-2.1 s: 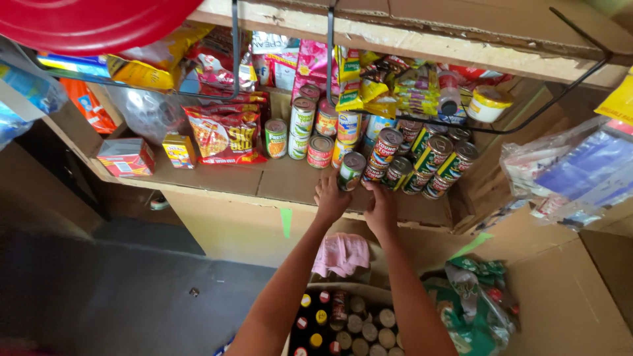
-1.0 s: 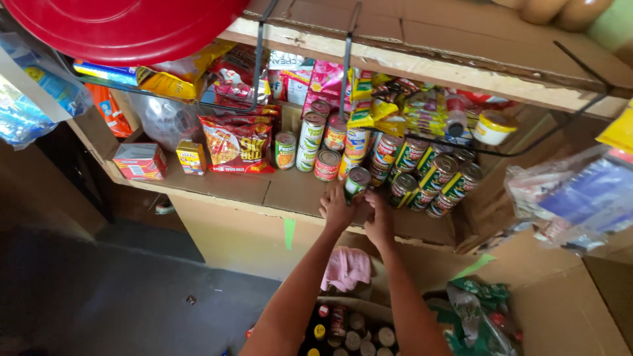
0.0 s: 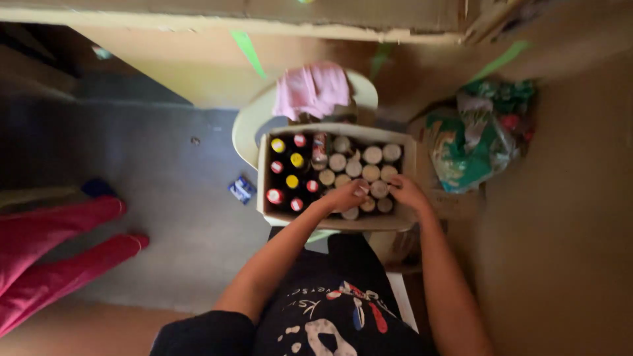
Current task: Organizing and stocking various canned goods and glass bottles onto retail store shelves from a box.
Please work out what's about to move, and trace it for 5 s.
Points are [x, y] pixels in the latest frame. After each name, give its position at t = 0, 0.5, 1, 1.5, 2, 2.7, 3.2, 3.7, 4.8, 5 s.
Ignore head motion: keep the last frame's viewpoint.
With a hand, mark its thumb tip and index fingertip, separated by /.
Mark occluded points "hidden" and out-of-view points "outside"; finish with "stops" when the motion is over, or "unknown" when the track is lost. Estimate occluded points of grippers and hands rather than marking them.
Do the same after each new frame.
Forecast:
yellow-orange can: hidden [382, 181] [403, 145] hidden hidden hidden hidden hidden hidden hidden
left hand: [366, 196]/[369, 185] [362, 209]/[361, 196] [372, 143]/[370, 132] unknown
right hand: [387, 186]/[386, 176] [373, 188]/[388, 164] [412, 127]/[401, 120] unknown

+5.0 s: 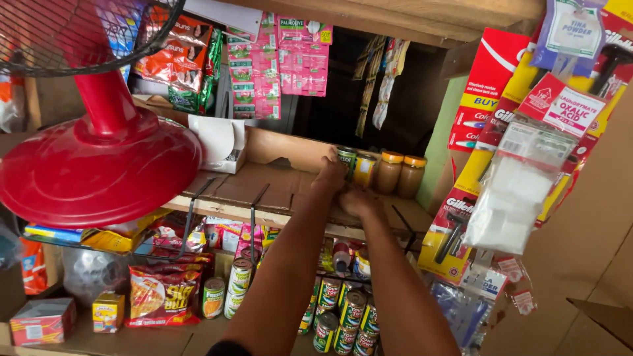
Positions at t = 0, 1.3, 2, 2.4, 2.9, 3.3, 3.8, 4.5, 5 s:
green Fresca tuna can: [344, 162] hidden hidden [337, 147] stops
green Fresca tuna can: hidden hidden outside [345, 284] [316, 139] [314, 143] hidden hidden hidden
left hand: [345, 171]/[339, 159] outside outside [357, 308]/[338, 264] [320, 157]/[307, 115] [318, 150]/[299, 121] [323, 157]/[312, 118] outside outside
right hand: [340, 191]/[345, 183] outside outside [356, 308]/[372, 277] [329, 180]/[324, 158] [306, 174]/[311, 165] [324, 159]/[324, 137] outside outside

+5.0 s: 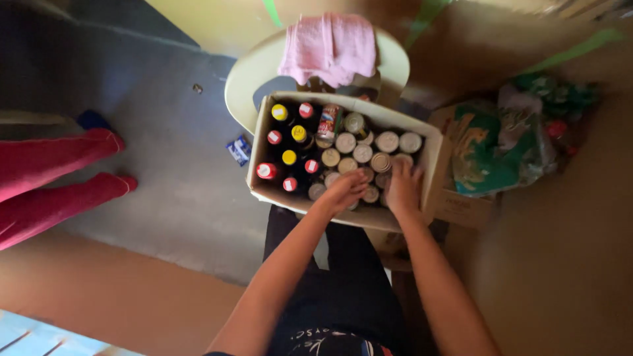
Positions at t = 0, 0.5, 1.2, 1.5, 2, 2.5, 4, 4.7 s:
left hand: [360, 175]/[363, 169] [360, 162]/[364, 154] unknown
right hand: [389, 181]/[395, 158] [389, 166]/[395, 144] unknown

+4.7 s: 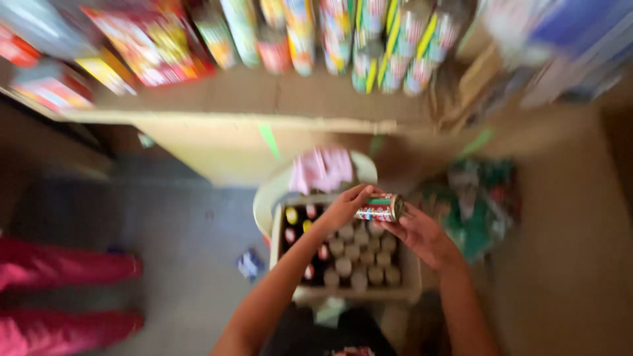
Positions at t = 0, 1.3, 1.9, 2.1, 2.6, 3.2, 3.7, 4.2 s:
red Young's Town sardine can: [379, 208] outside hidden hidden hidden hidden hidden hidden
green Fresca tuna can: hidden hidden hidden hidden hidden hidden [366, 223] outside
left hand: [372, 191]/[383, 196] outside outside outside [379, 242]/[388, 233] [358, 250]/[358, 243] [341, 216]/[349, 216] outside
right hand: [400, 219]/[384, 203] outside outside outside [383, 244]/[378, 241] [360, 249]/[352, 218] [377, 208]/[377, 203] outside

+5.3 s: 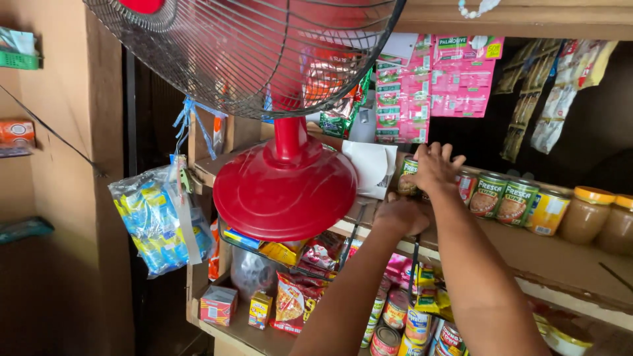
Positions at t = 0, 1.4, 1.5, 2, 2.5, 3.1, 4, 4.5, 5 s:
green Fresca tuna can: hidden outside outside outside outside [612, 218] [584, 211] [564, 226] [564, 226]
left hand: [420, 215]/[414, 209] outside outside outside outside [543, 257]/[535, 255] [533, 246]/[529, 223] outside outside
right hand: [402, 181]/[418, 154] outside outside outside outside [587, 224]/[632, 193] [566, 214]/[595, 184] outside outside

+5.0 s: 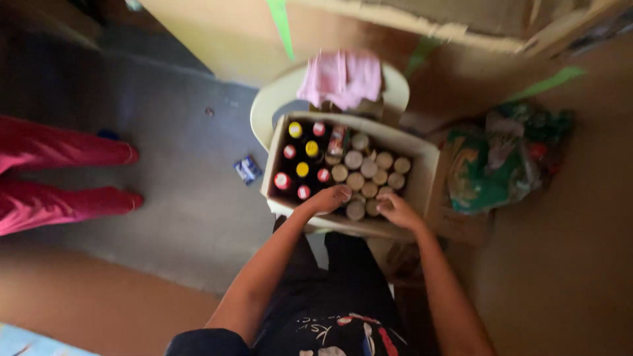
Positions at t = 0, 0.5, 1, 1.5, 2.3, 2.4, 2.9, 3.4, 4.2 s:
bright green can: hidden [365, 208] [398, 171] outside hidden hidden hidden hidden hidden
left hand: [343, 199]/[350, 192] [348, 195]/[350, 187] [363, 173]/[366, 160] [574, 42]/outside unknown
right hand: [377, 206]/[376, 197] [364, 206]/[366, 196] [413, 178]/[406, 160] [601, 62]/outside unknown

